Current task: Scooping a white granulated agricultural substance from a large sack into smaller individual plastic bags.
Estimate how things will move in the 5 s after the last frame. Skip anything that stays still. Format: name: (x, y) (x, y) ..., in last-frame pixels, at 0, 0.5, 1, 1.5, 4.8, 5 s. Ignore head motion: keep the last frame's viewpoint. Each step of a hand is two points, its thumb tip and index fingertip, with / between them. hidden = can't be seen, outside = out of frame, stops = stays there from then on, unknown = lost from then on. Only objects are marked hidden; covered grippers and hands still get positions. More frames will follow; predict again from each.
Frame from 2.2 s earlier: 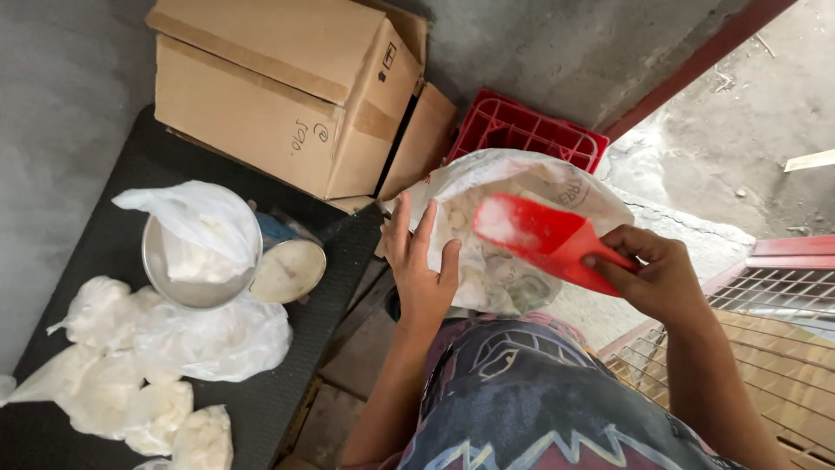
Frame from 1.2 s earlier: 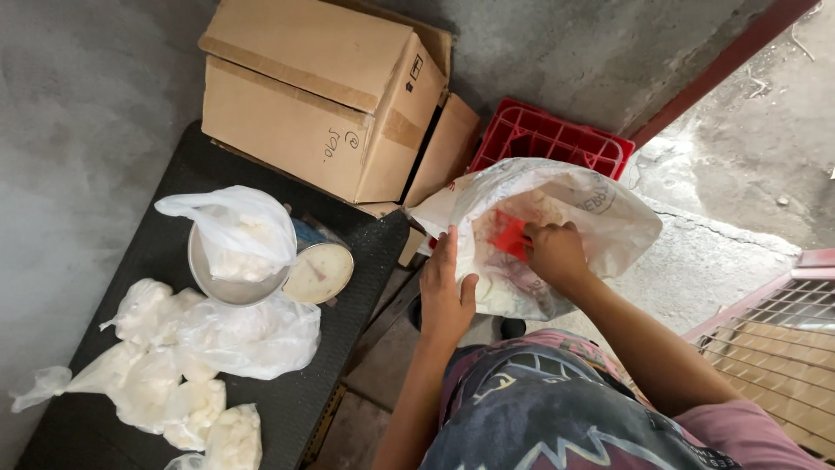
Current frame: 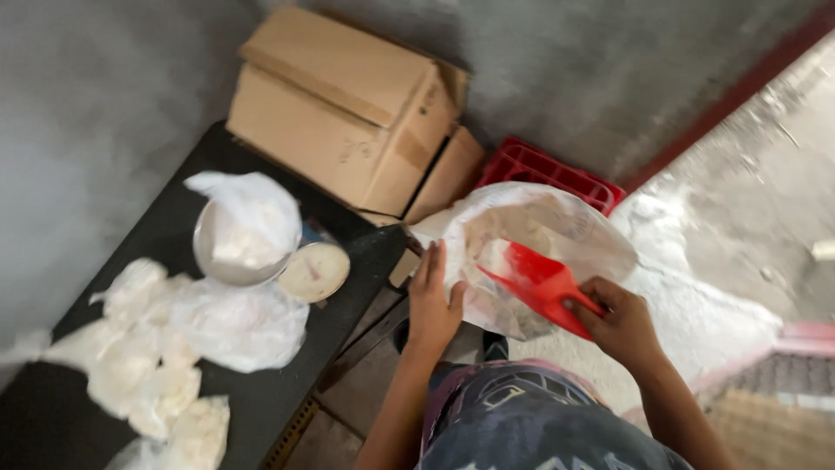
red plastic scoop: (535, 282) (497, 250) (414, 224) (313, 198) (511, 252) (533, 261)
open plastic bag of white granules: (248, 222) (248, 222) (248, 222) (243, 214) (266, 207) (266, 207)
left hand: (463, 281)/(440, 243) (413, 274)/(395, 242) (268, 226)/(227, 205) (260, 235)/(211, 215) (474, 283)/(452, 252) (478, 268)/(461, 243)
right hand: (570, 302)/(579, 297) (531, 269)/(535, 264) (452, 239)/(457, 235) (354, 208)/(357, 194) (525, 267)/(523, 255) (544, 269)/(544, 259)

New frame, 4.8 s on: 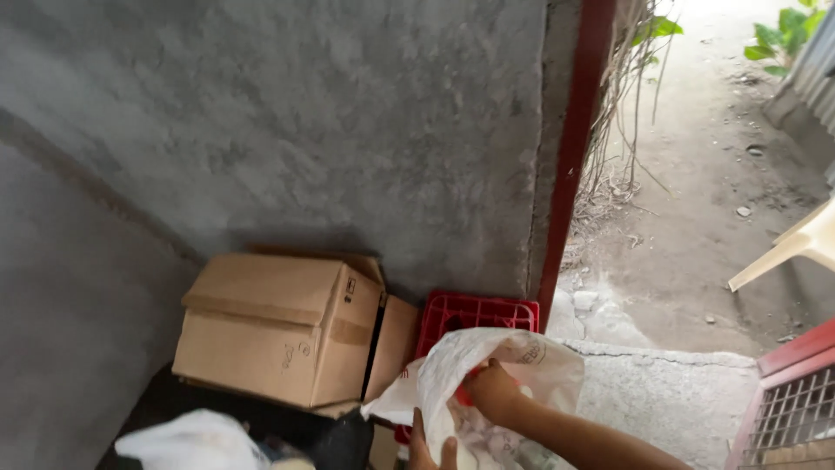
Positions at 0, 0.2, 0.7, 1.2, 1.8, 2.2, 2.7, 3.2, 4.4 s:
red plastic scoop: (468, 386) (491, 386) (474, 375) (469, 378) (466, 365) (485, 366) (519, 388) (490, 403) outside
open plastic bag of white granules: (198, 446) (198, 446) (198, 446) (198, 446) (198, 446) (198, 446) (198, 446) (198, 446) outside
left hand: (447, 435)/(415, 411) (441, 418)/(418, 398) (439, 393)/(419, 369) (435, 396)/(418, 375) (423, 388)/(411, 362) (433, 394)/(415, 367) (451, 420)/(421, 394) (388, 466)/(360, 440) outside
right hand: (487, 395)/(481, 384) (503, 390)/(500, 379) (485, 382)/(484, 370) (479, 383)/(478, 370) (478, 379)/(470, 364) (503, 378)/(509, 372) (551, 410)/(562, 401) (535, 419)/(535, 408) outside/(210, 465)

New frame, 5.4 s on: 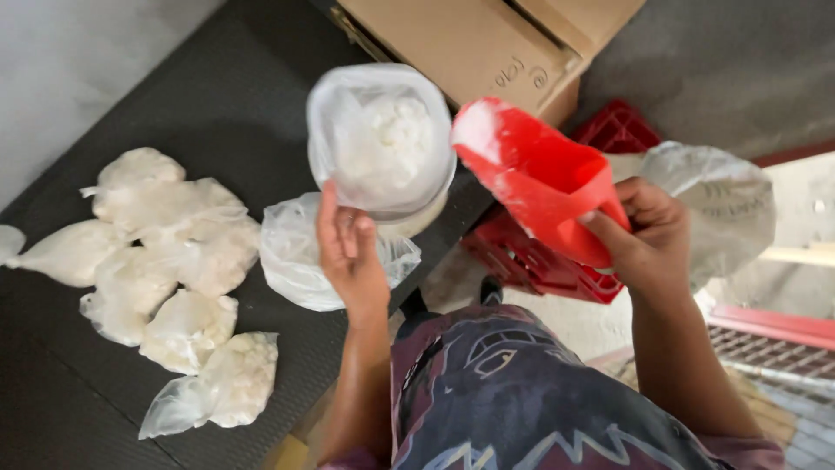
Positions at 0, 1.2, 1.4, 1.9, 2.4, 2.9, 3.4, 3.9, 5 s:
red plastic scoop: (538, 176) (819, 278) (831, 296) (704, 243) (685, 242) (679, 237) (755, 278) (745, 265) (600, 177)
open plastic bag of white granules: (381, 141) (373, 133) (373, 133) (373, 133) (373, 133) (373, 133) (373, 133) (373, 133) (405, 149)
left hand: (367, 220)/(331, 187) (688, 289)/(670, 251) (721, 302)/(701, 261) (718, 315)/(687, 273) (718, 317)/(683, 274) (727, 322)/(694, 278) (732, 293)/(702, 246) (579, 198)/(557, 160) (479, 221)/(443, 183)
right hand: (584, 216)/(591, 211) outside outside (724, 252)/(720, 249) (697, 258)/(698, 254) (687, 250)/(696, 243) (788, 311)/(790, 306) (800, 307)/(803, 295) (666, 199)/(682, 176)

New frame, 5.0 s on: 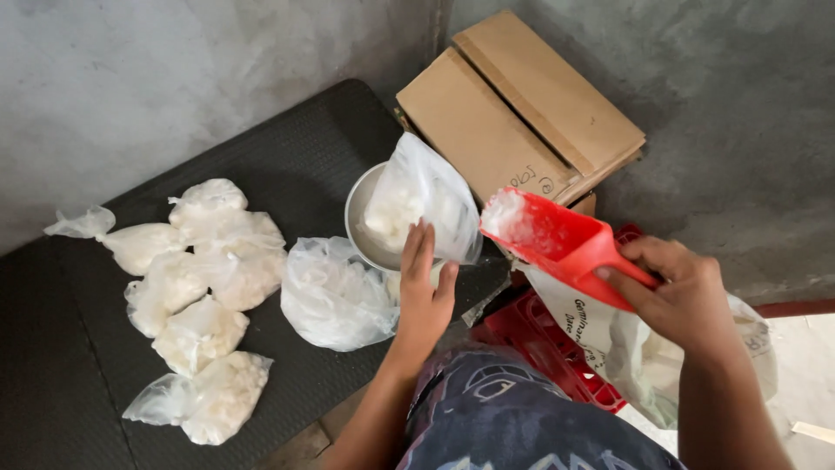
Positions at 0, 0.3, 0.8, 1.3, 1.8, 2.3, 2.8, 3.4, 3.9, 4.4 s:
red plastic scoop: (555, 244) (479, 215) (443, 192) (471, 212) (606, 290) (705, 359) (765, 388) (694, 330) (667, 323) (652, 341)
left hand: (453, 261)/(431, 225) (429, 284)/(398, 243) (416, 281)/(388, 239) (414, 277)/(376, 238) (511, 306)/(477, 257) (629, 371)/(606, 313) (675, 400)/(647, 344) (685, 419)/(655, 363) (685, 421)/(650, 367) (683, 420)/(648, 367)
right hand: (605, 271)/(619, 254) (519, 233)/(524, 211) (474, 208)/(471, 200) (516, 237)/(530, 223) (653, 326)/(658, 323) (751, 402)/(755, 398) (812, 441)/(823, 439) (690, 358)/(690, 353) (672, 349)/(673, 344) (662, 368)/(658, 364)

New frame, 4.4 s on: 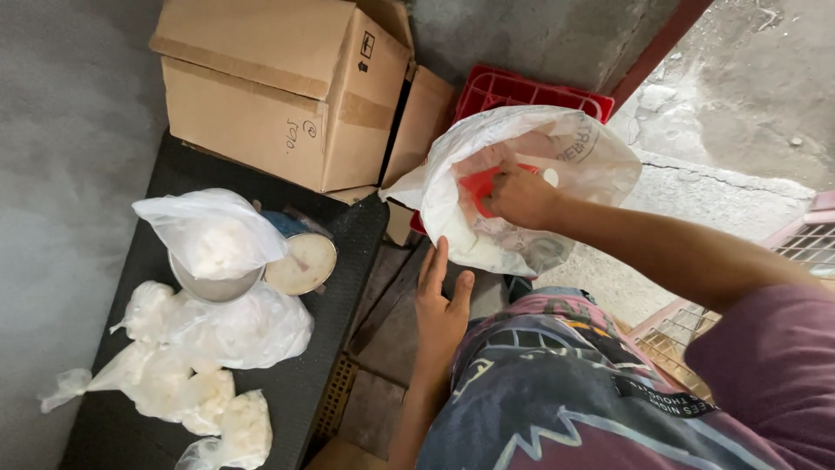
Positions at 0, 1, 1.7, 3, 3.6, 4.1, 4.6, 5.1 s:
red plastic scoop: (483, 188) (514, 200) (481, 189) (495, 207) (349, 220) (183, 262) (134, 272) (115, 262)
open plastic bag of white granules: (213, 235) (213, 235) (213, 235) (213, 235) (192, 234) (185, 253) (186, 259) (202, 246)
left hand: (471, 273)/(443, 240) (476, 267)/(447, 231) (476, 269)/(448, 234) (404, 258)/(373, 228) (232, 254)/(187, 248) (183, 330)/(129, 328) (157, 343)/(112, 336) (174, 335)/(128, 324)
right hand: (504, 205)/(502, 203) (545, 213)/(552, 196) (497, 197)/(502, 185) (548, 223)/(555, 205) (396, 225)/(397, 214) (211, 251)/(202, 231) (161, 272)/(164, 270) (147, 257)/(134, 257)

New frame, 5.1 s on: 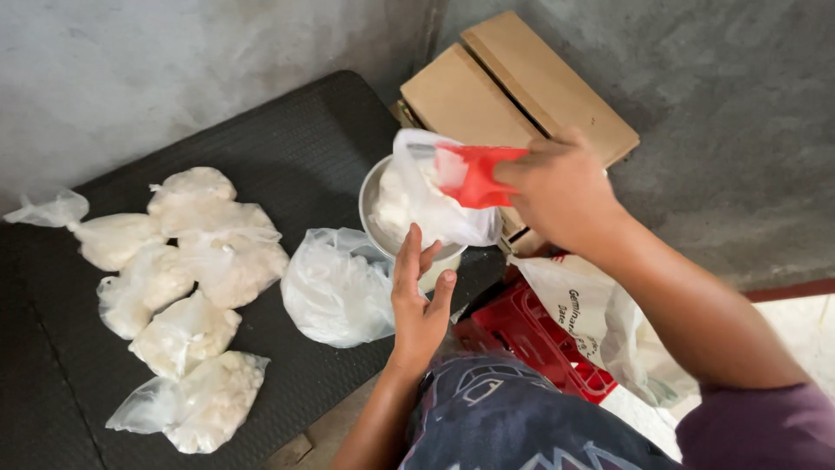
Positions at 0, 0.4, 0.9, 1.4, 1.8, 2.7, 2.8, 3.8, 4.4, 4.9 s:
red plastic scoop: (479, 176) (538, 220) (675, 305) (767, 368) (728, 366) (659, 340) (662, 339) (631, 302) (681, 327) (736, 372)
open plastic bag of white granules: (424, 196) (420, 174) stops
left hand: (451, 269)/(416, 226) (482, 274)/(443, 229) (607, 332)/(575, 278) (670, 362)/(636, 310) (705, 388)/(683, 335) (708, 404)/(674, 353) (706, 402)/(672, 352) (682, 388)/(666, 357) (683, 390)/(653, 345) (682, 368)/(655, 321)
right hand: (517, 197)/(509, 189) (582, 248)/(592, 244) (722, 356)/(728, 355) (810, 412)/(825, 409) (754, 385)/(749, 376) (674, 363)/(667, 355) (679, 362)/(671, 353) (632, 305)/(638, 302) (696, 351)/(703, 348) (773, 416)/(776, 408)

